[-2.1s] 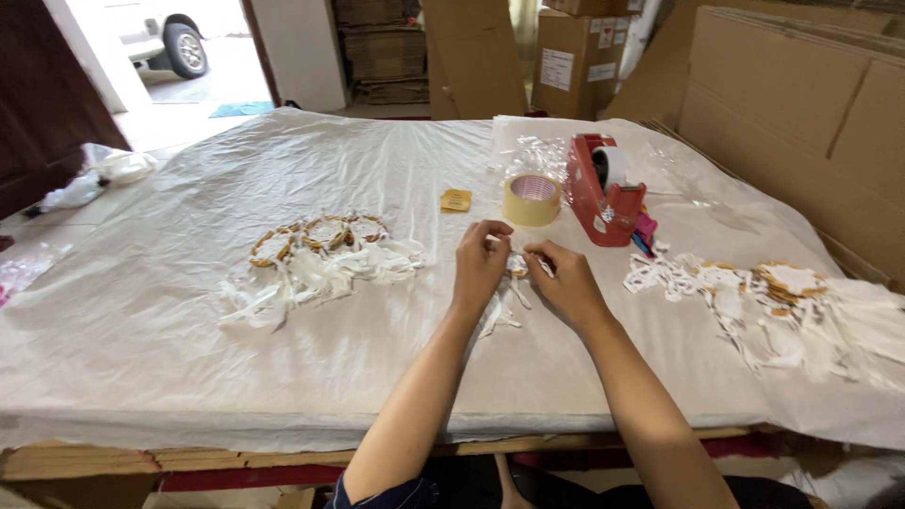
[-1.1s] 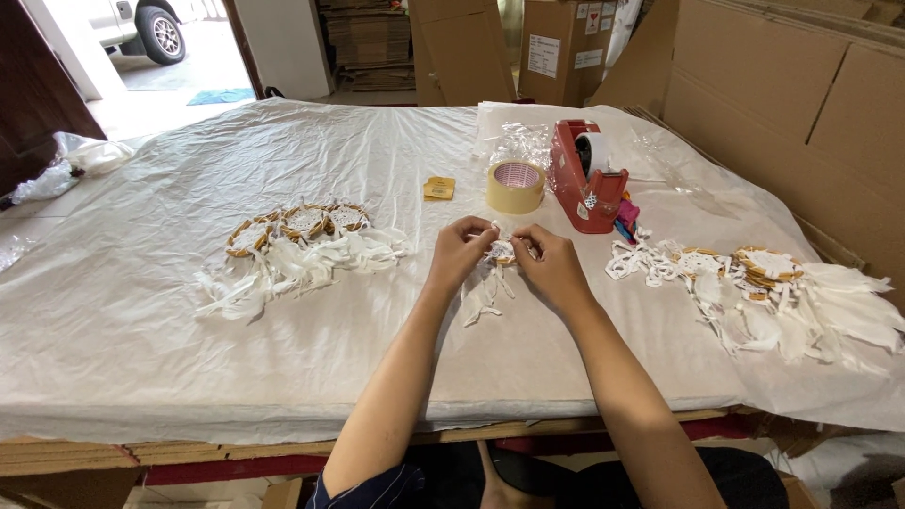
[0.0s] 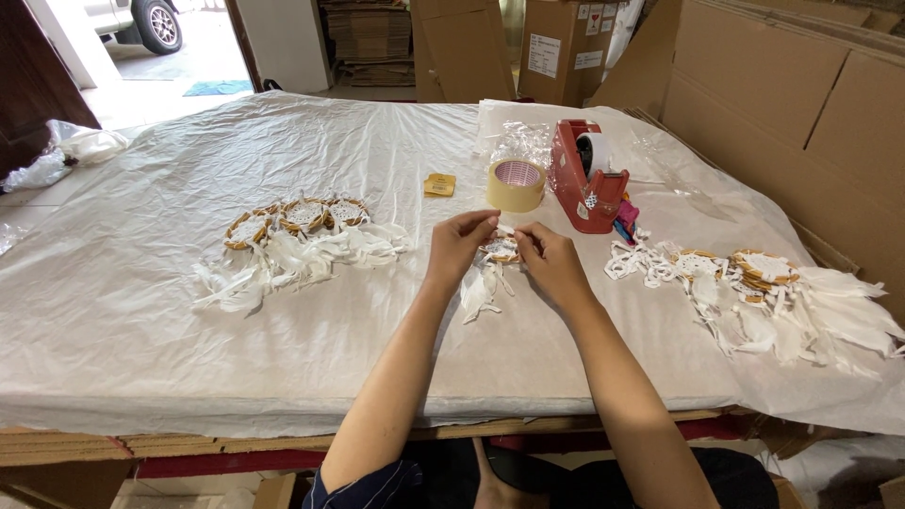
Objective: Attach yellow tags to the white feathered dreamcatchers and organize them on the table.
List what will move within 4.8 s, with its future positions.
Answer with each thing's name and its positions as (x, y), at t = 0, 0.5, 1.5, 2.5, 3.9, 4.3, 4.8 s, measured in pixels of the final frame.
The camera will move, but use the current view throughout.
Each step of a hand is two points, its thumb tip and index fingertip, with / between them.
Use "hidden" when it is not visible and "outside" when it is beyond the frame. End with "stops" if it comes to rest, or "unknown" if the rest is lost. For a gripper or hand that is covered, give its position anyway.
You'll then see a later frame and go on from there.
white feathered dreamcatcher: (499, 252) (499, 251) (499, 252) (501, 254) (474, 191) (511, 220) (535, 221)
left hand: (497, 219)/(495, 212) (503, 223)/(495, 221) (508, 221)/(504, 222) (515, 233)/(509, 227) (461, 183)/(440, 175) (500, 211)/(480, 195) (518, 219)/(513, 206)
right hand: (518, 235)/(509, 237) (518, 236)/(511, 241) (507, 239)/(510, 231) (507, 237)/(512, 229) (521, 229)/(522, 222) (526, 225)/(526, 221) (547, 210)/(551, 207)

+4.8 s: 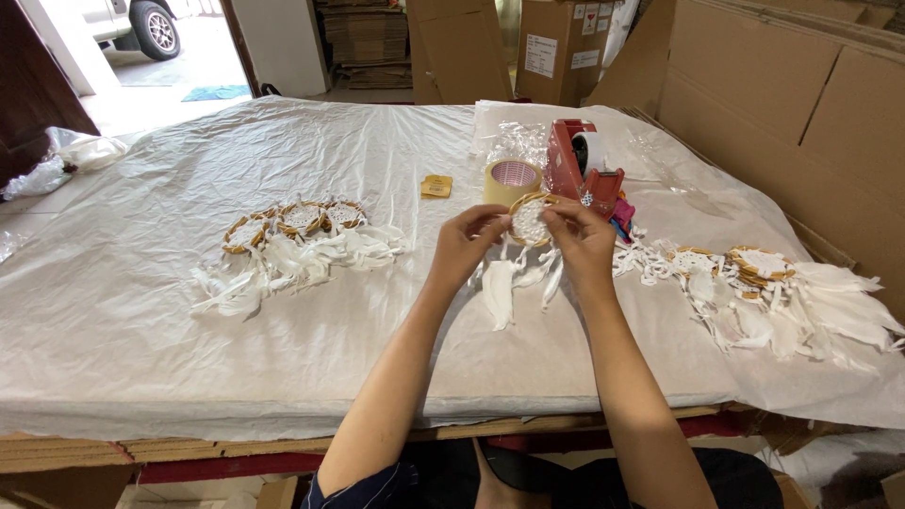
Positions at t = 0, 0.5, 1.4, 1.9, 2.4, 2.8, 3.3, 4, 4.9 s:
white feathered dreamcatcher: (530, 222) (529, 213) (527, 221) (507, 231) (506, 227) (513, 218) (517, 226) (512, 244) (504, 249)
left hand: (513, 220)/(508, 207) (521, 231)/(509, 217) (541, 269)/(522, 235) (499, 213)/(495, 206) (493, 208)/(493, 206) (497, 209)/(493, 196) (504, 219)/(499, 206) (513, 228)/(509, 217) (509, 232)/(509, 219)
right hand: (541, 211)/(546, 208) (550, 207)/(551, 202) (540, 213)/(545, 210) (550, 207)/(551, 206) (526, 225)/(527, 224) (536, 217)/(536, 217) (539, 212)/(541, 213) (524, 220)/(526, 219) (516, 224)/(517, 222)

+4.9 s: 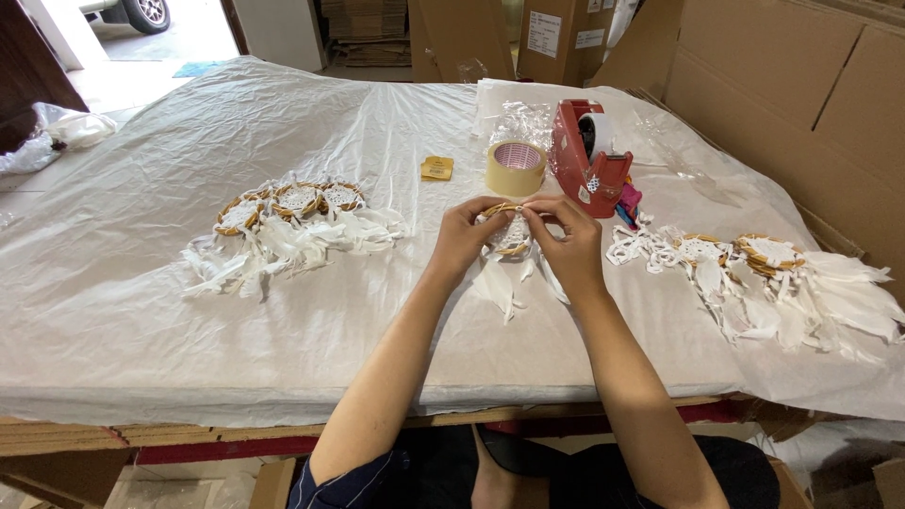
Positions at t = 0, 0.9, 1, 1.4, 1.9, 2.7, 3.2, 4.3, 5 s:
left hand: (514, 217)/(515, 203) (527, 223)/(517, 209) (525, 218)/(513, 204) (523, 216)/(509, 198) (527, 224)/(515, 203) (525, 236)/(522, 212) (522, 220)/(520, 207) (520, 215)/(519, 207) (508, 214)/(517, 208)
right hand: (523, 209)/(524, 206) (537, 199)/(539, 201) (544, 195)/(545, 196) (535, 199)/(538, 198) (523, 208)/(524, 204) (519, 217)/(520, 211) (525, 214)/(529, 206) (523, 214)/(522, 212) (522, 219)/(528, 214)

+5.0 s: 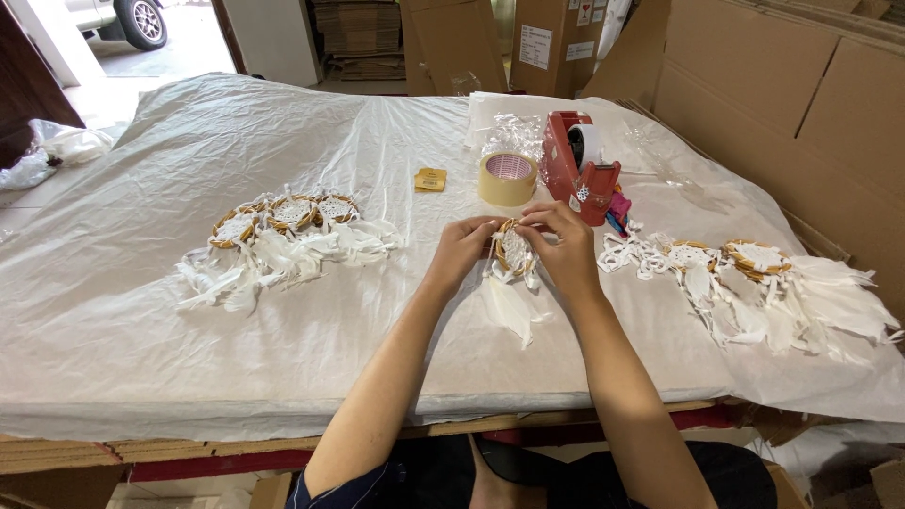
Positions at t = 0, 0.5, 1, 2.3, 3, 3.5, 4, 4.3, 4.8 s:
white feathered dreamcatcher: (513, 250) (510, 254) (504, 251) (491, 248) (489, 251) (490, 256) (489, 260) (488, 260) (483, 253)
left hand: (501, 223)/(510, 217) (508, 231)/(508, 222) (495, 223)/(500, 220) (487, 212)/(475, 209) (490, 210)/(477, 203) (500, 219)/(497, 221) (495, 217)/(490, 220) (492, 218)/(490, 224) (474, 213)/(476, 219)
right hand: (515, 227)/(520, 223) (516, 231)/(520, 229) (503, 237)/(507, 215) (498, 243)/(496, 236) (496, 239)/(498, 236) (497, 246)/(498, 243) (492, 249)/(495, 245) (491, 245)/(498, 246) (497, 220)/(497, 218)

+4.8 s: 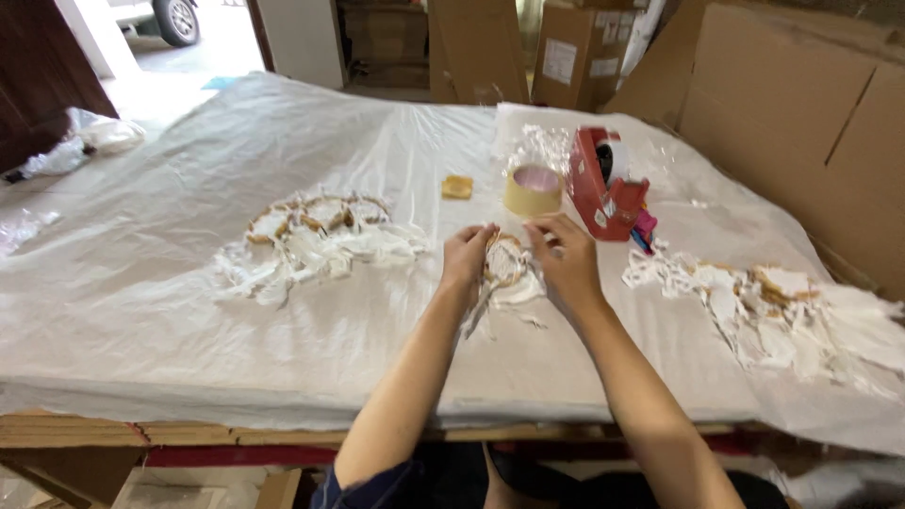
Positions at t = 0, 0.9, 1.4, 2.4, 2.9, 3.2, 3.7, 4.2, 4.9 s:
yellow paper tag: (457, 187) (469, 174) (518, 175) (518, 211) (517, 212) (524, 211) (527, 205) stops
left hand: (499, 223)/(500, 229) (501, 226)/(497, 229) (499, 230)/(495, 229) (513, 229)/(511, 218) (516, 234)/(515, 222) (518, 236)/(515, 225) (512, 225)/(511, 227) (509, 222)/(506, 225) (521, 235)/(519, 233)
right hand: (523, 232)/(523, 230) (477, 179)/(484, 180) (531, 172)/(534, 164) (517, 216)/(520, 197) (514, 221)/(523, 209) (518, 222)/(526, 216) (517, 218)/(525, 213) (512, 225)/(520, 220) (528, 216)/(530, 216)

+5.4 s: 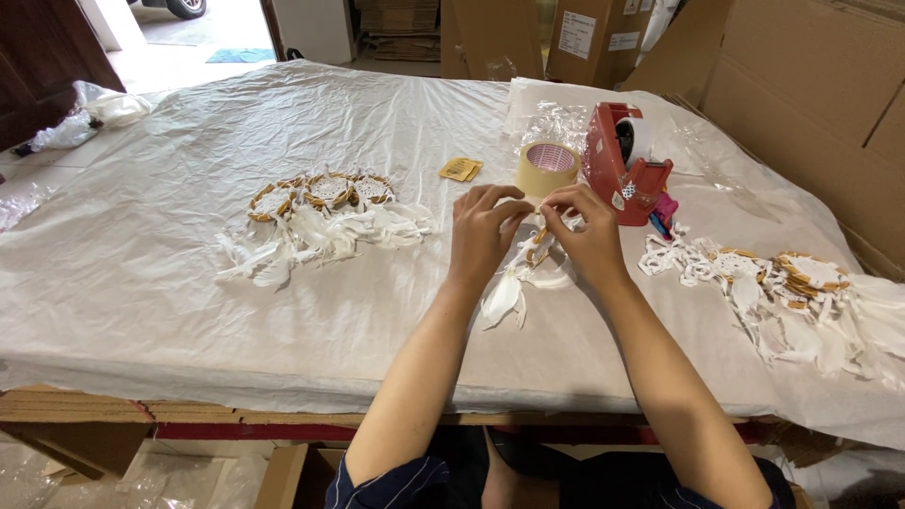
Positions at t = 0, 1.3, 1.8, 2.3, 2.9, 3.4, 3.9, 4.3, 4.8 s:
yellow paper tag: hidden (540, 227) (516, 214) hidden hidden hidden hidden (531, 232) (524, 239)
left hand: (527, 214)/(531, 210) (543, 238)/(545, 218) (519, 221)/(522, 204) (536, 217)/(533, 208) (527, 206)/(524, 198) (537, 216)/(530, 207) (530, 218)/(524, 205) (518, 212)/(532, 201) (540, 213)/(534, 202)
right hand: (540, 209)/(543, 206) (553, 198)/(556, 195) (525, 234)/(533, 212) (536, 212)/(548, 193) (538, 210)/(559, 186) (539, 209)/(556, 194) (530, 214)/(539, 201) stops

